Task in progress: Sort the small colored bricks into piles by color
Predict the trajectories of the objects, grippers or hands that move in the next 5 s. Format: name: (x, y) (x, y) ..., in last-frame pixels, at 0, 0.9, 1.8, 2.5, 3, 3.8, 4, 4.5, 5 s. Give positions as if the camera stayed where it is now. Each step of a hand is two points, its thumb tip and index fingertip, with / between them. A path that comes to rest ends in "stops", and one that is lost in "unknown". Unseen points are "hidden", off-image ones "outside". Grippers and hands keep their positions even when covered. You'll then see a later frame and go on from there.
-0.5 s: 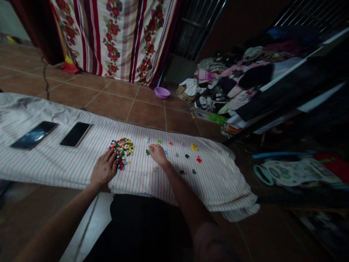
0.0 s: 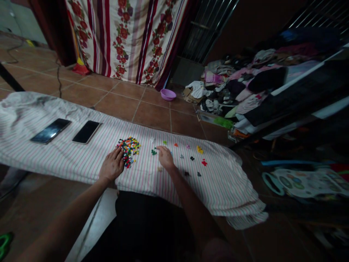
small light gray brick: hidden (134, 156) (134, 155) (152, 157) (183, 159) (183, 159) stops
right hand: (161, 152)/(155, 148) (137, 157)/(135, 155) (134, 156)/(132, 156) (152, 158)/(151, 156) (185, 162)/(182, 159) (186, 163)/(182, 161) (184, 162)/(179, 161) (169, 160)/(164, 159) (135, 165)/(130, 163)

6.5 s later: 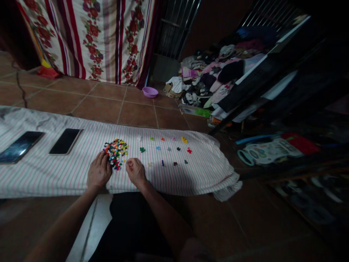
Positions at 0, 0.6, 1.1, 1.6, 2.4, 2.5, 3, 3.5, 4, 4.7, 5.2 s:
small light gray brick: (128, 162) (155, 154) (171, 151) (169, 149) (169, 150) (169, 150) (169, 150) (169, 150) (169, 150) hidden hidden
right hand: (128, 164)/(127, 162) (157, 156)/(154, 154) (174, 153)/(172, 152) (173, 153)/(170, 151) (157, 150)/(153, 150) (150, 151)/(145, 151) (122, 153)/(117, 152) (124, 150)/(120, 149) (121, 149)/(121, 148) (120, 155)/(117, 154) (120, 157)/(118, 156)

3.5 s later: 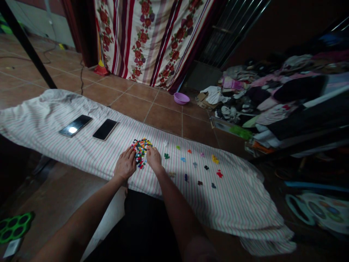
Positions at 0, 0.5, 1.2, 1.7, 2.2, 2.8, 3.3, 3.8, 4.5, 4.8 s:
small black brick: hidden hidden (144, 155) (145, 156) (155, 161) (202, 167) (209, 170) stops
right hand: (149, 151)/(146, 149) (147, 149)/(146, 148) (145, 156)/(143, 154) (145, 157)/(143, 155) (153, 162)/(152, 160) (201, 170)/(199, 165) (210, 174)/(207, 171) (212, 173)/(209, 170) (164, 163)/(160, 161) (147, 166)/(143, 165)

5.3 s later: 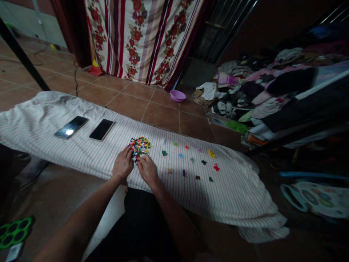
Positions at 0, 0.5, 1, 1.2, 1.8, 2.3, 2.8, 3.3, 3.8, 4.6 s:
small black brick: hidden hidden (134, 159) (134, 158) (144, 160) (182, 161) (204, 165) (207, 166) (207, 164) hidden
right hand: (138, 162)/(135, 160) (136, 163)/(135, 161) (135, 161)/(134, 161) (136, 159)/(134, 159) (143, 161)/(142, 157) (180, 163)/(178, 160) (204, 168)/(203, 165) (208, 168)/(207, 166) (209, 168)/(206, 165) (202, 163)/(200, 159)

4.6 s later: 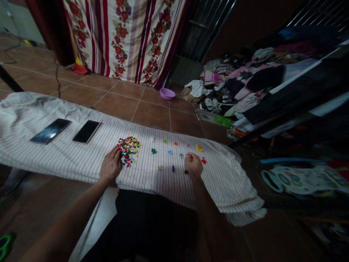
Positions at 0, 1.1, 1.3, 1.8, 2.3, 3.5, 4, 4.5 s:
small black brick: hidden hidden hidden (125, 159) (124, 158) (165, 159) (194, 160) (196, 160)
right hand: (190, 158)/(188, 154) (128, 161)/(126, 161) (130, 161)/(128, 160) (127, 159)/(127, 157) (127, 159)/(126, 158) (167, 161)/(164, 158) (195, 164)/(193, 161) (200, 163)/(196, 160)

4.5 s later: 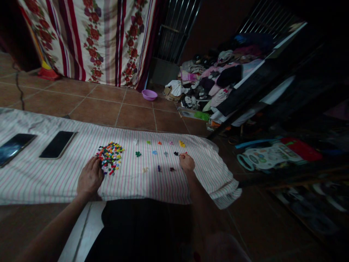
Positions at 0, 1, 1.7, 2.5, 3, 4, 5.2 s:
small dark gray brick: hidden hidden hidden hidden hidden (106, 158) (120, 162)
right hand: (183, 157)/(180, 156) (181, 156)/(179, 153) (144, 155)/(137, 154) (114, 163)/(107, 161) (112, 161)/(106, 160) (106, 159)/(104, 159) (122, 164)/(120, 163)

